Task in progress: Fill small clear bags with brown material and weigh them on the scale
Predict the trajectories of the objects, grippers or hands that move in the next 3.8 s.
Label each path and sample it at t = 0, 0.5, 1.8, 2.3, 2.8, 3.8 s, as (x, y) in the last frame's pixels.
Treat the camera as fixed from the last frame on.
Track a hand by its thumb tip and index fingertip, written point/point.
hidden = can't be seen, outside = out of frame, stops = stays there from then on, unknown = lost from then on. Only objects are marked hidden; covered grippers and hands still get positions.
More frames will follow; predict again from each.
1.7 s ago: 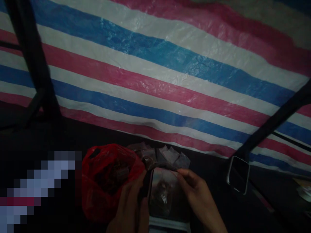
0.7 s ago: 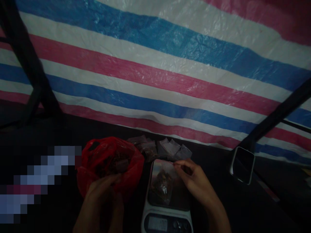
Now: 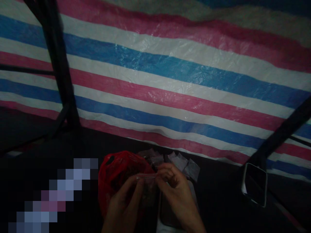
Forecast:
small clear zip bag: (148, 190) (150, 176) (143, 174) (147, 176) (157, 171) (152, 160)
left hand: (146, 177)/(148, 179) (145, 166)/(148, 168) (139, 169)/(145, 168) (141, 173)/(146, 171) unknown
right hand: (155, 175)/(157, 170) (156, 164)/(162, 157) (145, 163)/(154, 158) (150, 169)/(155, 163) (159, 161)/(164, 162) (172, 158)/(174, 164)

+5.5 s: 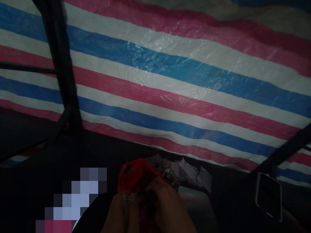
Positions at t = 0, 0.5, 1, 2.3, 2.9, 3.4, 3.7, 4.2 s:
small clear zip bag: hidden hidden (136, 193) (126, 195) (116, 195) (117, 194) (118, 194) (136, 193)
red plastic bag of brown material: (140, 188) (140, 186) (143, 182) (143, 190) (141, 197) (142, 195) (142, 200) (142, 200)
right hand: (159, 205)/(140, 195) (151, 207)/(138, 190) (155, 197)/(143, 182) (161, 190)/(147, 177) (157, 201)/(141, 189) (149, 204)/(137, 190) (150, 194)/(142, 181) (147, 194)/(126, 186)

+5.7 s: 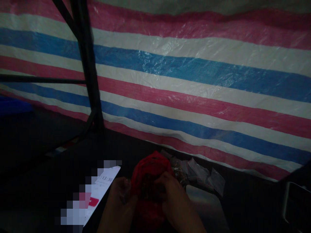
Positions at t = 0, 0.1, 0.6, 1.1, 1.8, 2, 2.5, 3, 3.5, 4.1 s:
small clear zip bag: (123, 192) (122, 192) (121, 189) (124, 188) (138, 188) (140, 188) (137, 183) (131, 187) (124, 183) (131, 182)
left hand: (136, 192)/(129, 182) (137, 191)/(129, 182) (136, 192)/(129, 182) (136, 181)/(132, 179) (139, 185)/(142, 184) (142, 188)/(143, 180) (139, 182)/(141, 175) (138, 183)/(134, 184) (138, 180)/(136, 176) (140, 178)/(138, 176)
right hand: (166, 201)/(152, 187) (162, 203)/(149, 187) (155, 201)/(143, 188) (161, 189)/(152, 176) (147, 195)/(132, 180) (149, 193)/(133, 185) (150, 181)/(136, 174) (163, 188)/(152, 177) (154, 195)/(144, 183) (154, 184)/(149, 171)

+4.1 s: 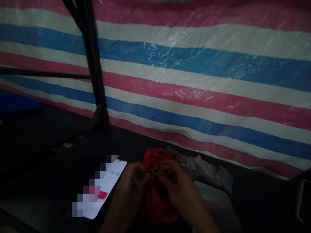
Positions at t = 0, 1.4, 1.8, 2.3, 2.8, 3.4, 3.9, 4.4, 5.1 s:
small clear zip bag: (138, 177) (139, 178) (133, 175) (135, 176) (132, 174) (143, 177) (145, 176) (146, 176) (151, 176)
pinch of brown material: hidden hidden hidden hidden (155, 174) (150, 171) (153, 172) (159, 173) (165, 168)
left hand: (147, 172)/(145, 170) (147, 176)/(145, 173) (146, 174)/(142, 168) (147, 175)/(144, 169) (144, 174)/(142, 167) (150, 172)/(149, 172) (148, 173)/(149, 171) (149, 170)/(149, 172) (154, 168)/(154, 167)
right hand: (161, 178)/(156, 165) (169, 183)/(158, 175) (168, 185)/(158, 177) (164, 182)/(157, 172) (162, 182)/(157, 173) (157, 179)/(152, 168) (156, 179)/(151, 170) (167, 179)/(161, 171) (170, 175)/(165, 164)

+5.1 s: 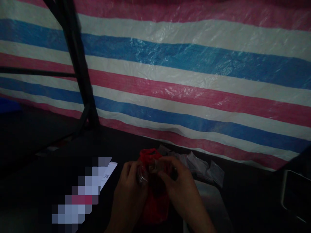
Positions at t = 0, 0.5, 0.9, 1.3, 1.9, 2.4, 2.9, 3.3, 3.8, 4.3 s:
small clear zip bag: (141, 176) (142, 176) (137, 175) (131, 177) (144, 169) (151, 169) (164, 173) (156, 180) stops
pinch of brown material: (155, 167) (150, 171) (148, 169) (155, 172) hidden hidden hidden hidden hidden hidden
left hand: (144, 168)/(145, 167) (144, 172)/(145, 168) (141, 168)/(140, 167) (136, 170)/(130, 167) (145, 171)/(141, 162) (155, 176)/(151, 161) (161, 195)/(156, 178) (149, 198)/(150, 189) (150, 199)/(152, 189) (152, 195)/(154, 187)
right hand: (161, 174)/(155, 163) (157, 177)/(145, 168) (152, 175)/(146, 165) (158, 175)/(154, 162) (152, 165)/(150, 166) (156, 161)/(155, 159) (166, 159)/(163, 161) (160, 168)/(155, 169) (156, 165)/(155, 169) (157, 165)/(155, 168)

